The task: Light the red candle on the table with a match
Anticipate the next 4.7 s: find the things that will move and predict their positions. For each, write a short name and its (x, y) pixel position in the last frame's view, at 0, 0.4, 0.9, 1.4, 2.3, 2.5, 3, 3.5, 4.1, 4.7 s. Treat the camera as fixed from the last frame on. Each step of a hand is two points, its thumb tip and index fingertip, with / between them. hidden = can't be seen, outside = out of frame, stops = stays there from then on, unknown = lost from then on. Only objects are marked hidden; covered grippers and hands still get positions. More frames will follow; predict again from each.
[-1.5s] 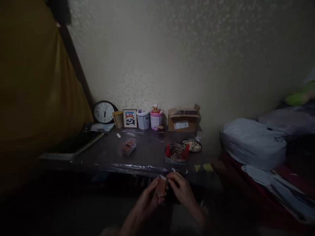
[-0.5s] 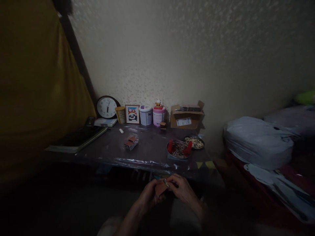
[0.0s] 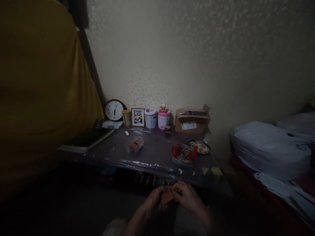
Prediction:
small brown matchbox: (167, 195) (167, 196) (167, 196) (167, 197) (167, 198) (168, 199) (168, 198) (168, 195) (168, 195) (165, 184)
right hand: (175, 192)/(172, 194) (174, 190)/(170, 193) (174, 192)/(172, 196) (174, 192)/(172, 196) (174, 192)/(172, 197) (174, 193)/(173, 197) (175, 194)/(174, 196) (175, 189)/(174, 192) (172, 186)/(170, 188) (176, 177)/(175, 177)

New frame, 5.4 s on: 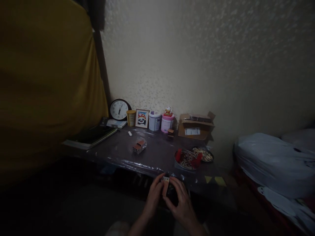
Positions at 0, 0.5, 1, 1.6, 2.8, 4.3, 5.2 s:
small brown matchbox: (165, 186) (170, 186) (169, 186) (170, 186) (169, 185) (170, 184) (172, 183)
left hand: (164, 182)/(165, 174) (171, 194)/(169, 174) (171, 192)/(170, 179) (171, 192)/(170, 178) (169, 188)/(168, 181) (170, 186)/(169, 181) (171, 182)/(170, 181)
right hand: (167, 195)/(169, 180) (174, 193)/(174, 181) (174, 192)/(174, 183) (175, 192)/(175, 183) (187, 180)/(184, 178) (181, 184)/(178, 183) (189, 184)/(184, 181)

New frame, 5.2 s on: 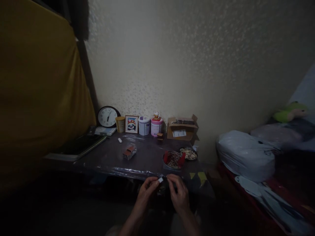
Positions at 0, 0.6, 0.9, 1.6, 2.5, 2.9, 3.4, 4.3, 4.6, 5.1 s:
small brown matchbox: (158, 182) (155, 185) (158, 187) (159, 189) (155, 188) (157, 188) (154, 189) (156, 189) (146, 191) (142, 195)
wooden matchstick: (166, 178) (173, 176) (164, 184) (164, 186) (171, 179) (166, 183) (172, 179) (171, 178) (175, 174) (175, 169)
left hand: (157, 181)/(157, 180) (155, 185)/(155, 184) (157, 186)/(157, 186) (157, 188)/(157, 186) (153, 187)/(155, 187) (155, 188)/(157, 187) (153, 187)/(155, 187) (154, 189)/(155, 187) (145, 190)/(147, 189) (141, 193)/(142, 192)
right hand: (171, 180)/(167, 179) (178, 179)/(175, 178) (169, 188)/(166, 188) (169, 190)/(166, 188) (175, 181)/(173, 182) (172, 190)/(169, 189) (176, 180)/(175, 182) (177, 180)/(175, 181) (180, 176)/(178, 178) (179, 172)/(178, 173)

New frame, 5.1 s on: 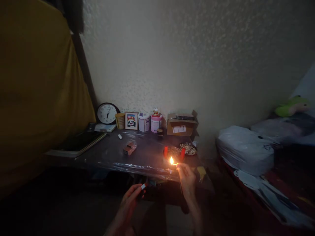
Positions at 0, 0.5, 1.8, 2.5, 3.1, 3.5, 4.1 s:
wooden matchstick: (175, 164) (174, 161) (170, 149) (169, 146) stops
right hand: (178, 167)/(177, 167) (176, 162)/(175, 162) (173, 150)/(173, 150) (172, 147)/(172, 147) stops

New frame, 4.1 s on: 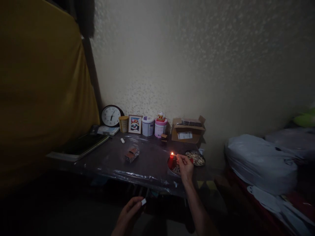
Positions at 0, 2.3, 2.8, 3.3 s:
small brown matchbox: (143, 203) hidden (150, 212) (149, 210)
wooden matchstick: (175, 155) (200, 158) hidden hidden
right hand: (178, 156)/(177, 157) (203, 158)/(201, 160) (154, 209)/(152, 199) (153, 213)/(152, 210)

